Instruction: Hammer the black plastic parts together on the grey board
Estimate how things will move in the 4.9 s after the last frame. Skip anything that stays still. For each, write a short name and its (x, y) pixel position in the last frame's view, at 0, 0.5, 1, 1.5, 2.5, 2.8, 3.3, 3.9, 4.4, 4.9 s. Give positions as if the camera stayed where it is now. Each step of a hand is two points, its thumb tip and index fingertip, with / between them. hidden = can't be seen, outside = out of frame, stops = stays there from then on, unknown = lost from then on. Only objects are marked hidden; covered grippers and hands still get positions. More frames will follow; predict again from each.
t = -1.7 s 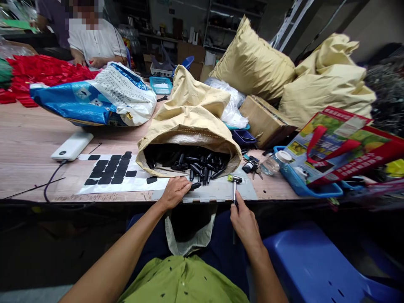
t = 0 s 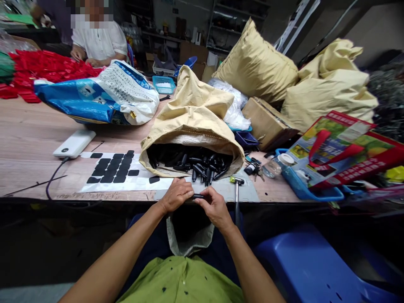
small mallet with yellow-tipped head: (237, 205) (237, 205) (237, 205) (237, 205) (237, 205) (236, 205) (236, 206) (207, 207) (206, 208) (238, 200)
black plastic part: hidden hidden hidden hidden (181, 182) (196, 189) (197, 189) (195, 188) (194, 188) (199, 187)
left hand: (195, 192)/(189, 199) (194, 191)/(188, 199) (196, 203)/(191, 199) (201, 229)/(198, 215) (181, 186)/(179, 184) (197, 193)/(196, 188) (197, 192)/(196, 187) (196, 192)/(196, 187) (196, 192)/(196, 187) (195, 186)/(195, 189)
right hand: (196, 199)/(200, 198) (195, 198)/(199, 198) (240, 184)/(243, 188) (238, 183)/(241, 189) (238, 183)/(241, 189) (239, 190)/(243, 190) (231, 201)/(237, 202) (207, 218)/(205, 203) (208, 219)/(207, 205) (235, 204)/(239, 194)

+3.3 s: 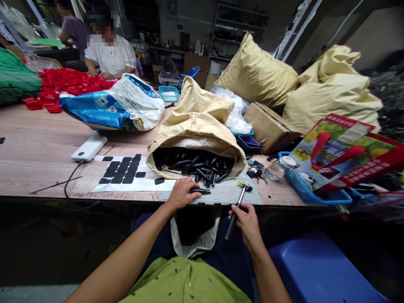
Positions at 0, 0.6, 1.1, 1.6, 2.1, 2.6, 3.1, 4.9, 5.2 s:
small mallet with yellow-tipped head: (238, 207) (209, 207) (208, 208) (240, 201) (236, 203) (236, 205) (236, 205) hidden (241, 200)
black plastic part: (200, 191) (198, 189) (197, 190) (202, 189) (201, 188) (200, 193) (200, 199) hidden hidden
left hand: (200, 193)/(199, 189) (199, 194)/(199, 189) (199, 193)/(199, 189) (198, 187)/(198, 191) (197, 183)/(195, 193) (198, 188)/(193, 197) (199, 197)/(195, 199) (196, 193)/(197, 187) (197, 193)/(196, 188)
right hand: (233, 202)/(239, 204) (209, 218)/(208, 204) (211, 219)/(209, 206) (238, 206)/(241, 196) (234, 203)/(237, 195) stops

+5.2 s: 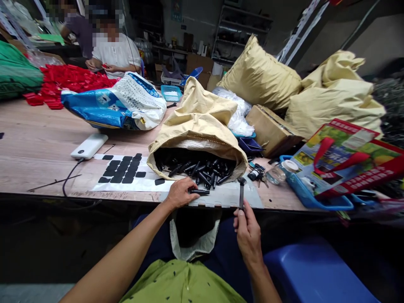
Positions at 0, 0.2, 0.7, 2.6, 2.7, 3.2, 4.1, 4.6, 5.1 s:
small mallet with yellow-tipped head: (242, 204) (224, 205) (205, 208) (238, 209) (238, 210) (239, 209) (238, 209) (239, 209) (217, 208)
black plastic part: (199, 192) (199, 192) (197, 191) (199, 192) (203, 227) hidden hidden hidden hidden
black plastic part: hidden hidden hidden hidden hidden hidden (173, 173) (198, 192) (197, 192)
left hand: (197, 195)/(197, 190) (197, 195)/(197, 190) (197, 194)/(197, 191) (198, 199)/(197, 195) (201, 229)/(202, 224) (186, 229)/(184, 227) (176, 175)/(174, 173) (197, 195)/(196, 191) (197, 195)/(197, 190)
right hand: (239, 210)/(241, 198) (225, 213)/(225, 200) (208, 218)/(205, 200) (236, 213)/(240, 200) (236, 213)/(240, 201) (237, 214)/(241, 201) (237, 214)/(240, 201) (235, 212)/(241, 200) (216, 222)/(215, 204)

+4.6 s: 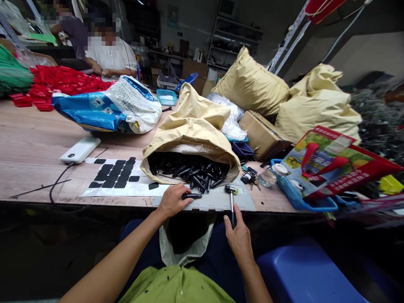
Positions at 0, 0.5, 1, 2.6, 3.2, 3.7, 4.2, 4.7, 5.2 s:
small mallet with yellow-tipped head: (232, 212) (210, 211) (199, 214) hidden hidden (227, 213) stops
black plastic part: hidden hidden hidden hidden hidden hidden hidden (193, 172) (195, 197)
left hand: (191, 199)/(190, 194) (191, 198)/(191, 193) (191, 197)/(190, 195) (188, 202)/(191, 195) (188, 204)/(191, 198) (193, 203)/(191, 201) (191, 237)/(192, 231) (194, 174)/(192, 170) (192, 197)/(192, 194)
right hand: (228, 216)/(234, 203) (209, 225)/(209, 208) (202, 225)/(200, 208) unknown

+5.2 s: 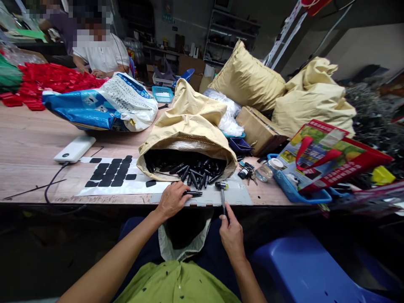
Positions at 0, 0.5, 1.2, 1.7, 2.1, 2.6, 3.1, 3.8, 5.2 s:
small mallet with yellow-tipped head: (224, 208) (224, 208) (196, 211) (208, 206) (228, 207) (227, 208) (228, 208) (228, 209) (210, 211)
left hand: (190, 193)/(190, 191) (190, 194)/(189, 190) (189, 194)/(189, 191) (187, 195)/(189, 190) (185, 197)/(189, 192) (190, 201)/(190, 194) (189, 202)/(190, 197) (198, 205)/(195, 202) (189, 196)/(189, 192)
right hand: (225, 216)/(226, 203) (221, 217)/(224, 205) (199, 222)/(199, 205) (208, 221)/(210, 205) (226, 217)/(230, 205) (226, 217)/(230, 205) (226, 217)/(230, 205) (226, 218)/(229, 204) (213, 225)/(214, 209)

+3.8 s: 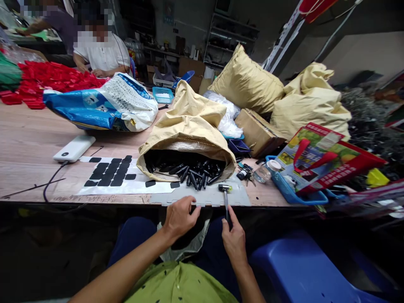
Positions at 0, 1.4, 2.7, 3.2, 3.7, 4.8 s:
small mallet with yellow-tipped head: (227, 210) (209, 212) (228, 210) stops
left hand: (197, 206)/(194, 202) (189, 196)/(188, 193) (187, 188)/(184, 196) (185, 186)/(183, 198) (190, 199)/(186, 204) (181, 172)/(179, 171)
right hand: (225, 219)/(228, 206) (212, 226)/(213, 210) (224, 221)/(231, 210) (222, 212)/(229, 202) stops

